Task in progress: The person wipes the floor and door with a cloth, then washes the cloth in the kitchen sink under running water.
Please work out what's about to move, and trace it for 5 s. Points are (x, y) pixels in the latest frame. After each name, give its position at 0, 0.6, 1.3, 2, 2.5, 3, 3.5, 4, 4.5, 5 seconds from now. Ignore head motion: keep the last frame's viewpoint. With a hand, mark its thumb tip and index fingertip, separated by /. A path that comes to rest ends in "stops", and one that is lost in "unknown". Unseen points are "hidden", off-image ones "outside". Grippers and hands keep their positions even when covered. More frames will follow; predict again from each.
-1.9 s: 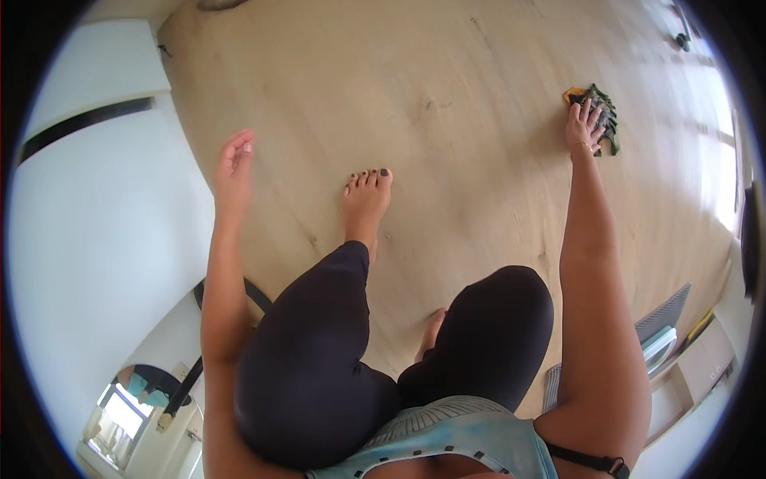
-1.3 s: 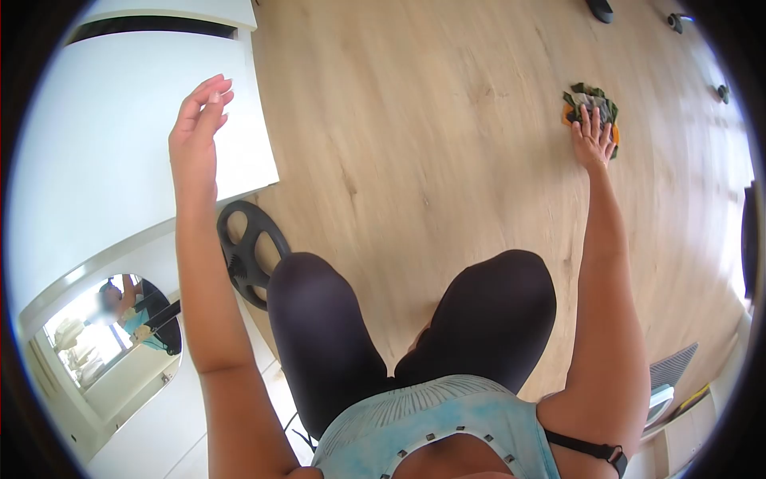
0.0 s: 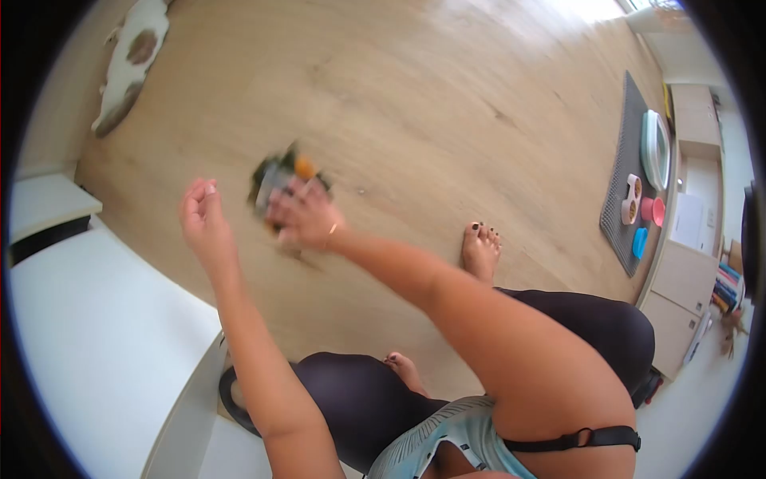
yellow and dark green cloth: (287, 187) (530, 222) (531, 168) (544, 258) (586, 279) (607, 301) (600, 253) (618, 278) (601, 339) (560, 291)
left hand: (210, 186)/(216, 182) (385, 125)/(382, 127) (483, 188)/(471, 185) (559, 240)/(553, 235) (567, 256)/(565, 251) (547, 289)/(567, 264) stops
right hand: (290, 232)/(279, 208) (512, 208)/(526, 205) (515, 178)/(519, 159) (537, 272)/(536, 262) (585, 282)/(594, 271) (611, 293)/(614, 294) (595, 260)/(600, 247) (611, 275)/(618, 269) (602, 335)/(605, 334) (549, 308)/(559, 295)

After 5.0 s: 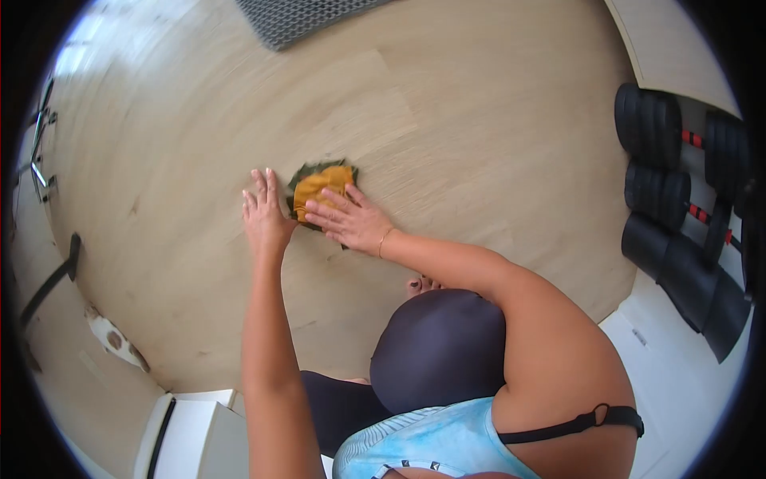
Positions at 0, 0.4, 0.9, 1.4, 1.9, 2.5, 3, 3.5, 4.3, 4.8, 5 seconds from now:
yellow and dark green cloth: (323, 195) (500, 122) (308, 361) (224, 357) (209, 365) (320, 300) (287, 365) (471, 241) (603, 178) (596, 266) (605, 282)
left hand: (292, 218)/(270, 169) (195, 359)/(181, 349) (206, 440)/(200, 435) (221, 454)/(217, 450) (227, 457)/(227, 453) (216, 387)/(212, 377) (222, 367)/(215, 353) (324, 349)/(310, 336) (451, 285)/(451, 253) (471, 280)/(476, 247) (549, 269)/(566, 248)
right hand: (328, 234)/(307, 217) (471, 107)/(491, 94) (325, 362)/(312, 365) (245, 367)/(234, 364) (220, 377)/(209, 371) (300, 303)/(301, 283) (302, 382)/(288, 378) (462, 267)/(457, 239) (591, 181)/(599, 163) (583, 276)/(592, 262) (593, 283)/(600, 274)

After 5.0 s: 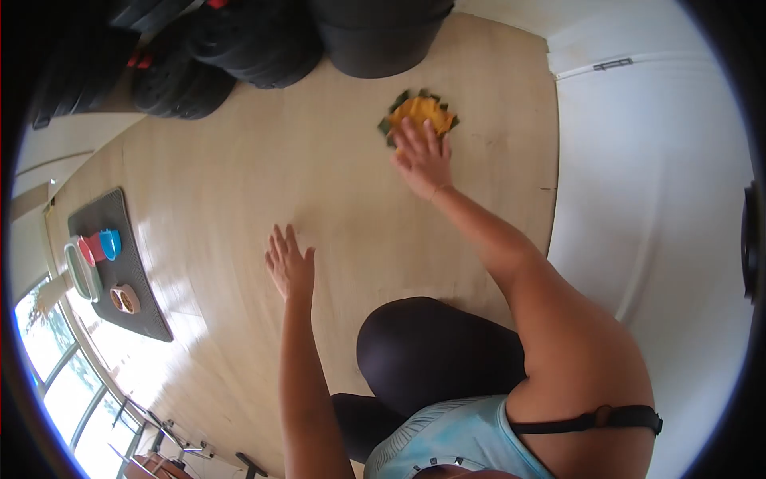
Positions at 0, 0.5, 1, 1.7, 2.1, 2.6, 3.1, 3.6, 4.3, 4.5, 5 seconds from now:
yellow and dark green cloth: (418, 119) (466, 92) (504, 41) (549, 99) (551, 95) (543, 106) (538, 64) (525, 44) (548, 55) (597, 31) (598, 37)
left hand: (309, 251)/(287, 226) (410, 157)/(413, 116) (404, 173)/(413, 125) (405, 172)/(414, 122) stops
right hand: (394, 155)/(395, 129) (442, 113)/(440, 89) (487, 39)/(493, 26) (531, 105)/(540, 92) (535, 91)/(545, 81) (518, 110)/(525, 96) (520, 57)/(532, 48) (501, 35)/(511, 25) (549, 70)/(550, 54) (591, 46)/(600, 33) (607, 37)/(620, 19)

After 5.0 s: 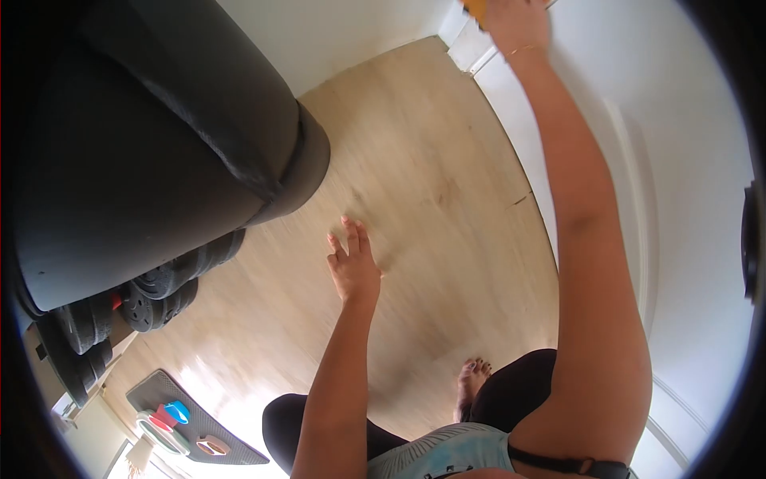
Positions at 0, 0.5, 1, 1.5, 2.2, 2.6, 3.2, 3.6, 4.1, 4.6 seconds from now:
yellow and dark green cloth: (478, 10) (485, 85) (488, 95) (522, 159) (500, 122) (478, 25) (415, 8) (384, 40) (370, 49) (328, 72)
right hand: (487, 1)/outside (493, 110)/(480, 88) (492, 120)/(485, 95) (521, 182)/(516, 159) (506, 142)/(495, 121) (473, 39)/(467, 20) (411, 4)/outside (383, 41)/(385, 32) (371, 43)/(366, 41) (320, 57)/(315, 59)

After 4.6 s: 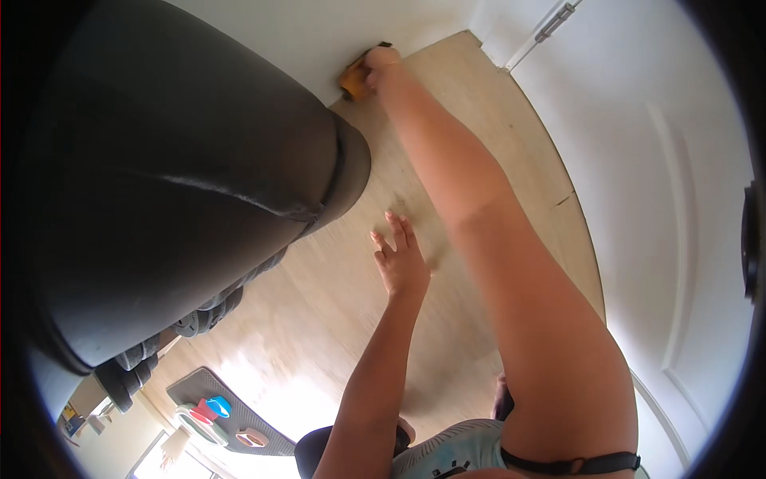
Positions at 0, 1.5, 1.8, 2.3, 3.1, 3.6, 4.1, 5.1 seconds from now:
yellow and dark green cloth: (361, 74) (452, 14) (419, 24) (359, 52) (489, 41) (494, 80) (508, 92) (531, 272)
right hand: (351, 60)/(346, 62) (428, 26)/(435, 27) (410, 21)/(422, 18) (380, 57)/(339, 46) (501, 53)/(488, 34) (480, 99)/(487, 78) (511, 115)/(509, 92) (520, 295)/(529, 276)

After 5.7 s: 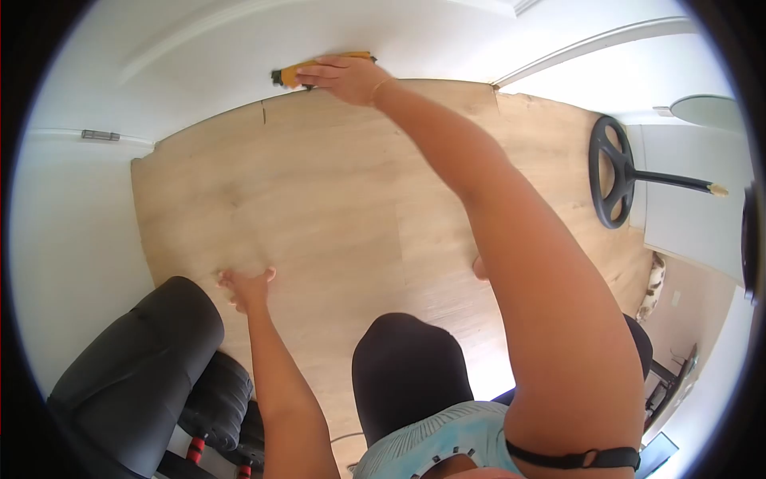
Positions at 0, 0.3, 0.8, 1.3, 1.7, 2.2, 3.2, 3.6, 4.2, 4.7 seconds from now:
yellow and dark green cloth: (317, 69) (480, 73) (435, 78) (420, 80) (414, 75) (352, 31) (294, 42) (221, 97) (236, 109) outside
right hand: (327, 83)/(298, 78) (485, 85)/(460, 72) (447, 84)/(420, 76) (430, 94)/(411, 80) (425, 85)/(399, 72) (382, 42)/(346, 30) (333, 36)/(286, 33) (247, 87)/(215, 93) (262, 101)/(233, 101) outside

